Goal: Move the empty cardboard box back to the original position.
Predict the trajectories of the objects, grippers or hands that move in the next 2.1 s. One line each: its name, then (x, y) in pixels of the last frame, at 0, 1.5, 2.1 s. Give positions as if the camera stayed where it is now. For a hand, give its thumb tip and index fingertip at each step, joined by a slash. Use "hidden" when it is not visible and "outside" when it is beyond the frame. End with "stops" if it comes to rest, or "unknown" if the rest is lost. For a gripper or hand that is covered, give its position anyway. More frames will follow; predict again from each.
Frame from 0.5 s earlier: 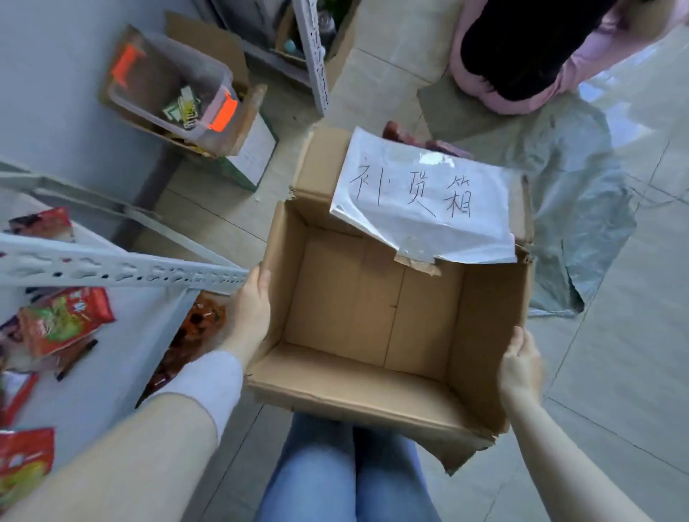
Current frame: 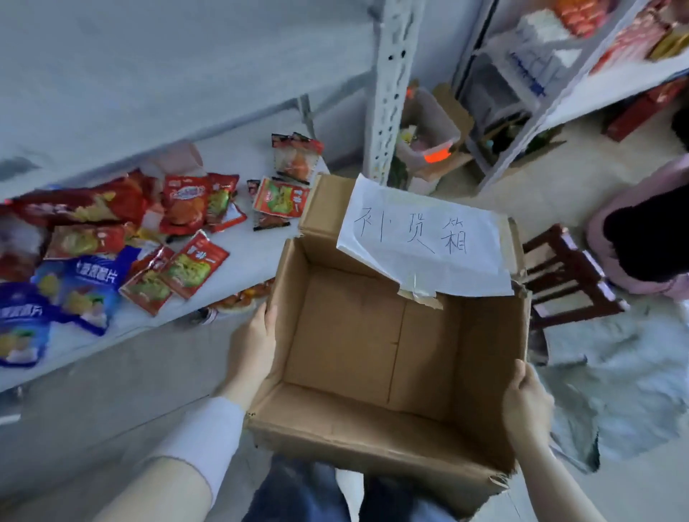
empty cardboard box with handwritten paper label: (390, 342) outside outside
left hand: (271, 304)/(267, 296) outside outside
right hand: (523, 360)/(512, 362) outside outside

